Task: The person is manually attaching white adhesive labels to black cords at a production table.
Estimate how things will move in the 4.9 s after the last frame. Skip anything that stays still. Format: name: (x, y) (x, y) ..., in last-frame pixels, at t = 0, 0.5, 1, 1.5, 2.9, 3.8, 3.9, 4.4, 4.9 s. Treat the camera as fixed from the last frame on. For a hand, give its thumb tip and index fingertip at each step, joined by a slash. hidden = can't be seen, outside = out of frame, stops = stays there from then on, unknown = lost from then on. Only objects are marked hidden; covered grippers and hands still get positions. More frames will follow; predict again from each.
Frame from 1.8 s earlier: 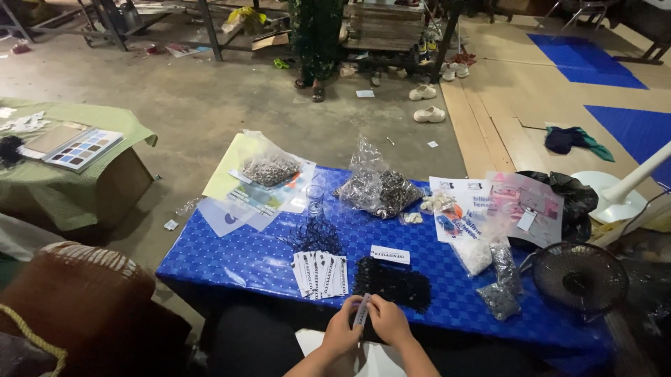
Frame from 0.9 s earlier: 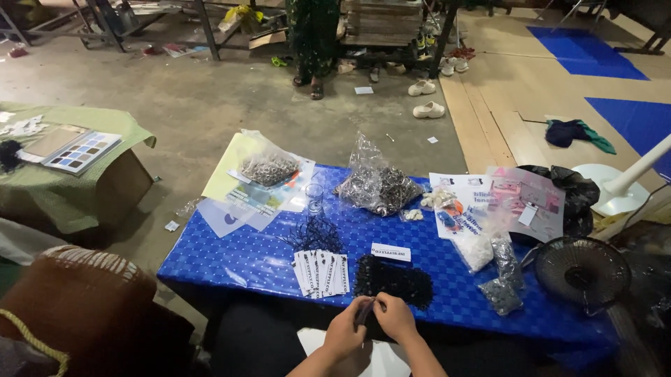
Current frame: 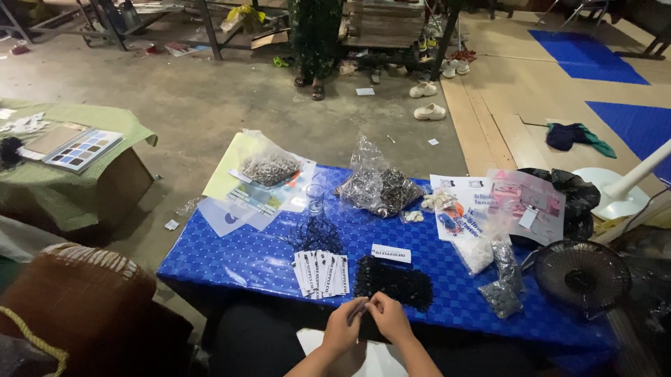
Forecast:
white printed label tag: (361, 308) (362, 310) (360, 311) (358, 310) (367, 337) (353, 315) (338, 294) (293, 237) (300, 273)
thin black cord: hidden (365, 305) (364, 306) (368, 302) (394, 305) (329, 250) (322, 244) (287, 215) (298, 244)
left hand: (359, 314)/(365, 297) (361, 317)/(365, 297) (362, 312)/(365, 307) (362, 305)/(359, 317) (373, 319)/(375, 321) (359, 303)/(364, 293) (338, 282)/(344, 274) (286, 232)/(286, 212) (297, 263)/(299, 247)
right hand: (367, 304)/(372, 312) (367, 307)/(364, 306) (362, 306)/(367, 306) (373, 295)/(375, 299) (427, 283)/(429, 284) (418, 282)/(419, 284) (419, 284)/(418, 284) (415, 287)/(414, 283) (412, 287)/(411, 283)

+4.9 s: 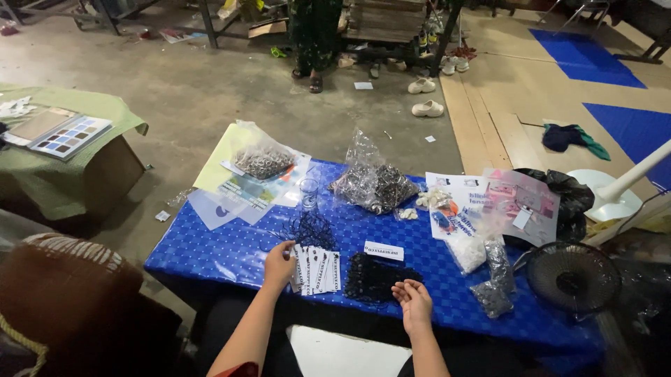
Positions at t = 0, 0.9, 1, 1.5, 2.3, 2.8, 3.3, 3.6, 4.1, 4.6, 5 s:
thin black cord: hidden hidden hidden hidden hidden (354, 277) (366, 280) (388, 292) (417, 292) (413, 293) (410, 293)
left hand: (291, 259)/(294, 242) (350, 282)/(355, 279) (351, 280)/(356, 278) (350, 282)/(350, 283) (358, 278)/(363, 277) (337, 274)/(344, 272) (331, 279)/(337, 277) (354, 292)/(363, 291) (369, 274)/(373, 275) (371, 255)/(376, 257) (368, 255)/(374, 255)
right hand: (406, 285)/(405, 281) (378, 291)/(372, 283) (373, 293)/(367, 283) (370, 295)/(365, 283) (374, 293)/(366, 287) (392, 285)/(392, 270) (406, 282)/(398, 282) (421, 283)/(430, 298) (421, 286)/(430, 288) (418, 285)/(426, 285) (415, 286)/(422, 282)

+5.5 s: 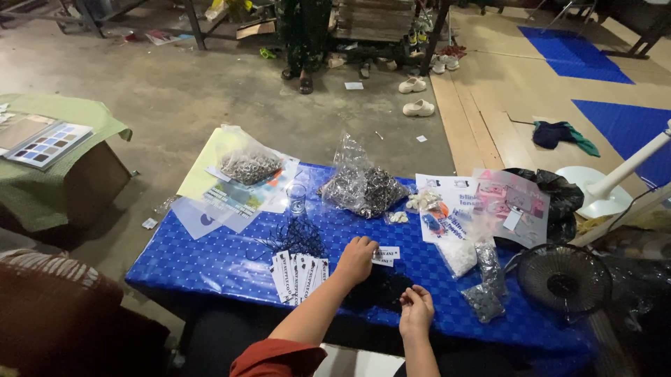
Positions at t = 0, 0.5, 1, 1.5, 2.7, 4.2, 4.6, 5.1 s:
white printed label tag: (386, 252) (372, 241) (353, 300) (342, 321) (355, 316) (347, 311) (355, 317) (358, 342)
thin black cord: (403, 296) (401, 295) (385, 293) (375, 297) (359, 304) (372, 297) (381, 302) (387, 309)
left hand: (366, 253)/(376, 249) (367, 251)/(371, 243) (360, 305)/(359, 306) (339, 326)/(344, 309) (354, 319)/(358, 302) (348, 303)/(347, 316) (356, 311)/(356, 315) (362, 331)/(366, 332)
right hand: (406, 290)/(414, 286) (403, 288)/(412, 285) (386, 288)/(388, 285) (373, 295)/(371, 297) (359, 308)/(361, 313) (402, 285)/(402, 287) (419, 287)/(418, 288) (420, 286)/(420, 287)

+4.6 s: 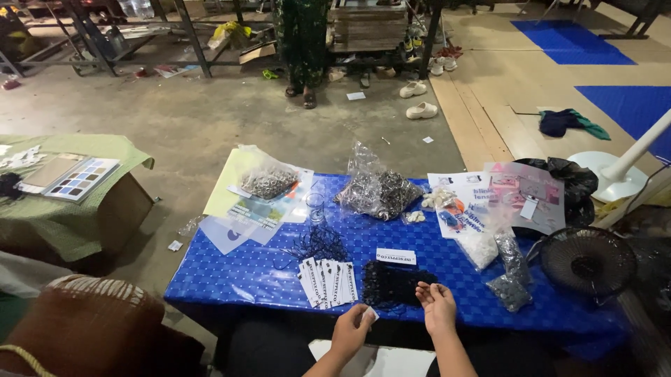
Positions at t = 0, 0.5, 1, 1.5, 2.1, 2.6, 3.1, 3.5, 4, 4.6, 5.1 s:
white printed label tag: (370, 316) (377, 341) (375, 354) (336, 281) (319, 278) hidden hidden hidden hidden hidden hidden
left hand: (372, 313)/(373, 317) (380, 332)/(384, 333) (384, 341)/(384, 327) (329, 277)/(326, 259) (314, 268)/(321, 254) (327, 273)/(333, 263) (366, 288)/(368, 292) (367, 288)/(368, 288) (370, 284)/(371, 288) (372, 282)/(373, 284) (364, 282)/(367, 277)
right hand: (433, 284)/(432, 285) (434, 283)/(434, 284) (428, 284)/(429, 285) (426, 284)/(425, 281) (420, 287)/(420, 283) (412, 286)/(410, 282) (396, 291)/(392, 287) (381, 298)/(376, 291) (380, 299)/(376, 284) (378, 300)/(382, 277) (392, 289)/(391, 275)

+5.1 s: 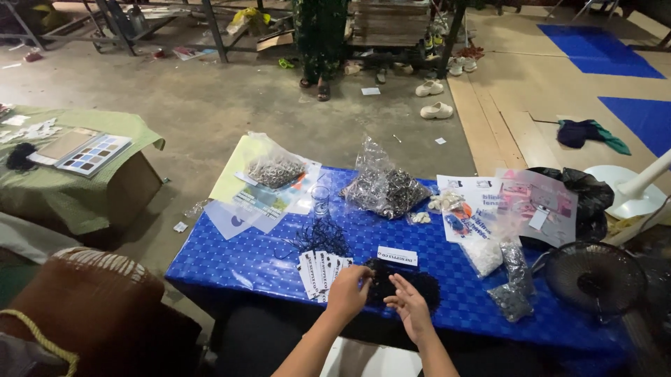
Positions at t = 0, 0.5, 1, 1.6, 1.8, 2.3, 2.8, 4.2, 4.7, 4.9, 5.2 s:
white printed label tag: (397, 256) (397, 256) (397, 256) (397, 256) (397, 256) (397, 256) (407, 255) (363, 305) (366, 311) stops
thin black cord: (379, 279) (373, 272) (386, 290) (403, 288) (428, 295) (425, 295) (424, 294) (387, 299) (375, 305) stops
left hand: (368, 280)/(371, 275) (360, 263)/(364, 258) (379, 285)/(381, 282) (372, 287)/(376, 287) (373, 275)/(391, 272) (380, 258)/(388, 256) (385, 254)/(392, 251) (363, 308)/(365, 296) (374, 308)/(376, 306) stops
right hand: (396, 290)/(395, 275) (399, 290)/(399, 278) (392, 287)/(377, 305) (447, 279)/(437, 278) (453, 281)/(444, 284) (444, 281)/(432, 282) (439, 281)/(427, 283) (393, 293)/(388, 304) (376, 309)/(377, 316) stops

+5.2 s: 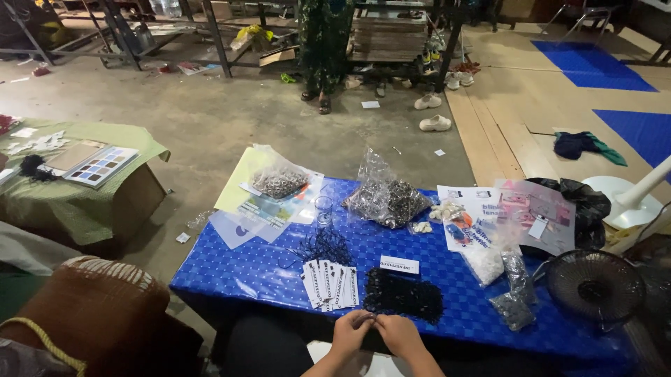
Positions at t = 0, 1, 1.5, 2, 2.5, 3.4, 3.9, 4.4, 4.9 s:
white printed label tag: (366, 320) (368, 319) (370, 318) (367, 319) (367, 320) (375, 327) (377, 329) (381, 356) (379, 336)
thin black cord: (374, 317) (376, 313) (375, 312) (372, 312) (376, 316) (404, 314) (407, 314) (409, 321) hidden
left hand: (372, 320)/(373, 316) (370, 320)/(375, 314) (372, 321)/(375, 308) (368, 323)/(371, 316) (374, 317)/(370, 322) (380, 320)/(379, 328) (385, 325)/(385, 326) (389, 345)/(394, 332) (372, 332)/(390, 313)
right hand: (374, 322)/(377, 329) (378, 316)/(380, 322) (375, 312)/(375, 317) (373, 313)/(373, 316) (379, 310)/(378, 312) (447, 298)/(444, 297) (450, 298)/(447, 297) (444, 298)/(445, 296) (439, 301)/(443, 298)

